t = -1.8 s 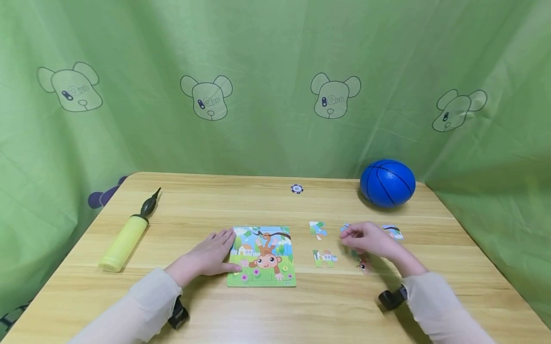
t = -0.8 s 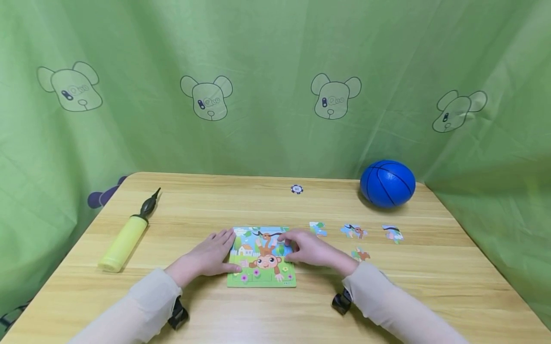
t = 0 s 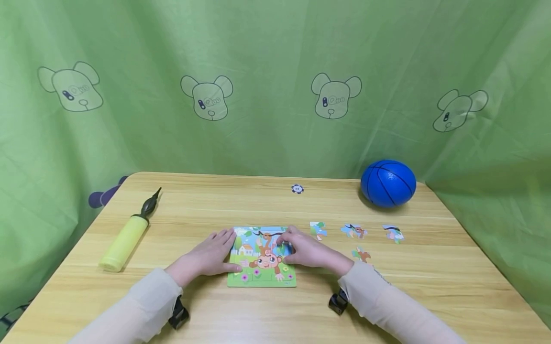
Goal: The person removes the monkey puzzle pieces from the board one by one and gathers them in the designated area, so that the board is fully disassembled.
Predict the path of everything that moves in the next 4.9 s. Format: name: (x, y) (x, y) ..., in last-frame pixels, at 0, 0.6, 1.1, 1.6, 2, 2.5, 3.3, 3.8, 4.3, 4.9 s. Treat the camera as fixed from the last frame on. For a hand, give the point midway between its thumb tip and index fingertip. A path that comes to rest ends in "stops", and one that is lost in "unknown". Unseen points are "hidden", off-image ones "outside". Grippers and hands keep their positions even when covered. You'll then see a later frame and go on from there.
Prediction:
puzzle piece with monkey eye, ear and blue sky: (280, 251) (280, 251) (280, 248) (296, 240) (344, 235) (387, 249) (406, 261) stops
right hand: (293, 252) (291, 251) (290, 248) (316, 233) (363, 229) (403, 239) (420, 251) (410, 240) (356, 231) (292, 247)

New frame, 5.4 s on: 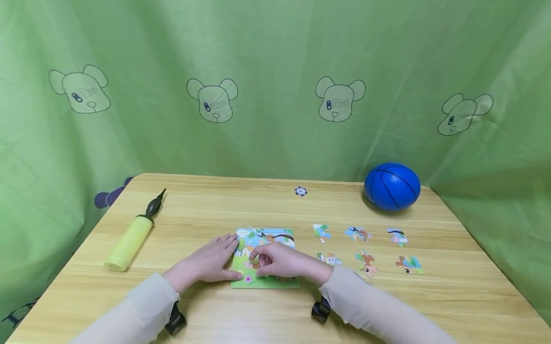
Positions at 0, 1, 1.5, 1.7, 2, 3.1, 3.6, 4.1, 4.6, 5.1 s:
green corner puzzle piece with yellow and pink flowers: (246, 274) (246, 273) (246, 270) (245, 270) (246, 268) (336, 302) (339, 307) stops
right hand: (267, 266) (263, 267) (263, 264) (263, 260) (266, 257) (349, 287) (350, 291) (333, 275) (298, 268) (287, 267)

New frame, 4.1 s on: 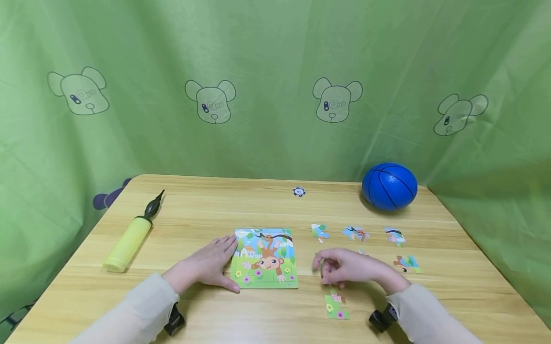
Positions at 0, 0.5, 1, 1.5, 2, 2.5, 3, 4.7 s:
green edge puzzle piece with monkey forehead and pink flower: (264, 274) (264, 274) (264, 274) (264, 274) (264, 273) (264, 271) (263, 272) (375, 304)
right hand: (331, 274) (296, 268) (286, 267) (285, 267) (286, 264) (285, 262) (284, 260) (390, 289)

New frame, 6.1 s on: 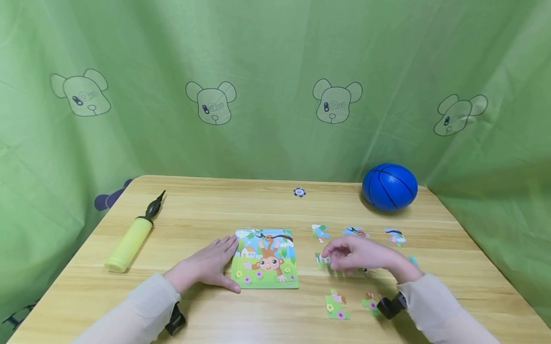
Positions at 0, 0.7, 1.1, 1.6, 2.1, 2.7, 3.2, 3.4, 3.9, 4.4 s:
green corner puzzle piece with monkey hand and yellow flower: (285, 274) (285, 274) (285, 274) (284, 274) (285, 273) (284, 272) (301, 264) (323, 260) (373, 269) (415, 294)
right hand: (340, 261) (297, 265) (294, 266) (296, 264) (296, 261) (296, 256) (315, 249) (335, 246) (387, 253) (425, 274)

